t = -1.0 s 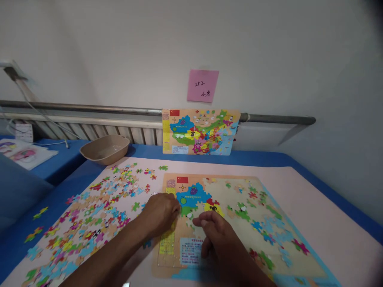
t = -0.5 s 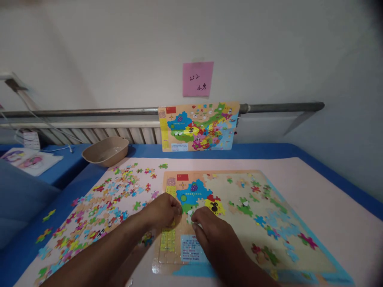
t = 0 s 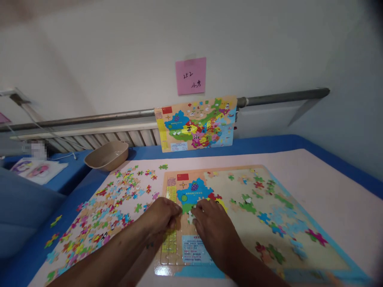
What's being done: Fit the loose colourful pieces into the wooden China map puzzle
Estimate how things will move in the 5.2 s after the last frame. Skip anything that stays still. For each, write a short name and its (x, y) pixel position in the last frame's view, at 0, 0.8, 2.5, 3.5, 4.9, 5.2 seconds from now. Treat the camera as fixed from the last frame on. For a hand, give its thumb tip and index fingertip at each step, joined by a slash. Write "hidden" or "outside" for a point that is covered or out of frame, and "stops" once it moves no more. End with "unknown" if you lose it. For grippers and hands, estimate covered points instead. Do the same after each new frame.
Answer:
right hand: (197, 217)/(192, 219) (196, 217)/(194, 219) (194, 212)/(194, 217) (193, 212)/(193, 215) (185, 219)/(185, 220) (184, 220)/(184, 221)

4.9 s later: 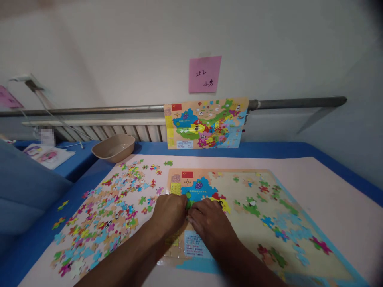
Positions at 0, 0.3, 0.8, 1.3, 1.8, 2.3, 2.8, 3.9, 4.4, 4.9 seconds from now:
tan and green puzzle piece: hidden hidden hidden (188, 211) (190, 211) (191, 211) (190, 212) (183, 220) hidden hidden
left hand: (182, 208)/(182, 208) (182, 206)/(182, 207) (179, 213)/(182, 218) (181, 211)/(184, 216) (183, 208)/(187, 213) (190, 216)/(189, 226) (188, 218)/(188, 228) (178, 218)/(178, 226) (237, 242)/(246, 253) (237, 203)/(234, 208)
right hand: (188, 215)/(189, 216) (187, 216)/(187, 217) (187, 215)/(189, 217) (197, 213)/(190, 210) (192, 207)/(192, 211) (190, 208)/(191, 211) (188, 201)/(191, 205) (191, 195)/(195, 201) (262, 200)/(260, 206) (247, 210)/(249, 213)

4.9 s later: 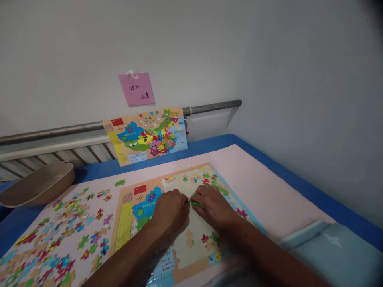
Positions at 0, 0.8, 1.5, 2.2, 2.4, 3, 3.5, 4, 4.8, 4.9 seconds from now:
left hand: (183, 202)/(183, 208) (153, 211)/(157, 214) (127, 259)/(133, 244) (131, 248)/(141, 239) (134, 247)/(142, 240) (131, 245)/(141, 238) (133, 245)/(142, 237) (135, 246)/(143, 241) (135, 240)/(142, 245) (133, 239)/(142, 243)
right hand: (193, 205)/(195, 206) (158, 201)/(159, 197) (150, 220)/(152, 228) (148, 227)/(146, 230) (148, 227)/(147, 230) (146, 230)/(147, 230) (148, 229)/(147, 230) stops

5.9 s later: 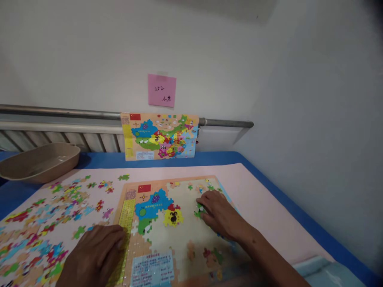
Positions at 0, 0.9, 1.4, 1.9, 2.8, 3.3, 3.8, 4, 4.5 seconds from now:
green puzzle piece: hidden hidden hidden (201, 220) (192, 247) (182, 275) (181, 272) (200, 216) (201, 216)
green and tan puzzle piece: hidden hidden hidden hidden hidden hidden hidden (142, 248) (145, 239)
left hand: (123, 245)/(126, 234) (120, 238)/(126, 236) (123, 243)/(126, 237) (123, 245)/(126, 237) (177, 260)/(182, 251) (175, 280)/(173, 280) unknown
right hand: (203, 212)/(199, 208) (201, 212)/(195, 209) (202, 221)/(197, 217) (202, 221)/(200, 221) (187, 241)/(185, 235) (185, 278)/(173, 255) (186, 262)/(178, 251) (197, 212)/(197, 216) (175, 218)/(174, 226)

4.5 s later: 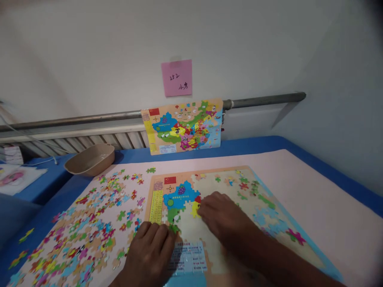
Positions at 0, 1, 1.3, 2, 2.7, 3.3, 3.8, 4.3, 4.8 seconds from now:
left hand: (173, 242)/(176, 238) (176, 234)/(177, 236) (176, 232)/(177, 236) (176, 232)/(179, 232) (175, 229)/(176, 237) (169, 226)/(173, 234) (157, 217)/(165, 217) (144, 214)/(149, 211) (148, 221)/(150, 213)
right hand: (203, 212)/(203, 220) (181, 220)/(184, 224) (180, 221)/(184, 225) (180, 221)/(183, 224) (179, 219)/(183, 224) (180, 220)/(180, 222) (181, 220)/(180, 219) (229, 195)/(226, 200) (238, 209)/(232, 209)

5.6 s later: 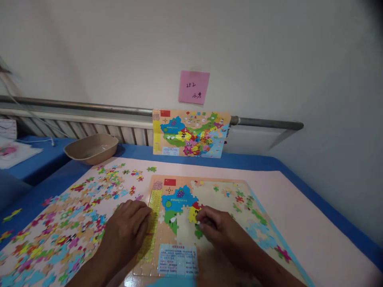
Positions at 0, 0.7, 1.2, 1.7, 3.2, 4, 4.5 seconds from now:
green and white puzzle piece: (230, 217) (230, 217) (230, 217) (230, 217) (228, 218) (180, 221) (180, 219)
green puzzle piece: (199, 231) (178, 228) (169, 234) (171, 230) (217, 244) hidden hidden
left hand: (148, 214)/(152, 213) (160, 227)/(163, 237) (166, 228)/(162, 239) (166, 228)/(161, 235) (157, 242)/(160, 248) (155, 240)/(160, 249) (154, 241)/(158, 251)
right hand: (202, 224)/(200, 226) (185, 222)/(182, 224) (173, 228)/(172, 232) (176, 236)/(172, 235) (230, 217)/(229, 218) (185, 219)/(183, 220) (185, 213)/(184, 218)

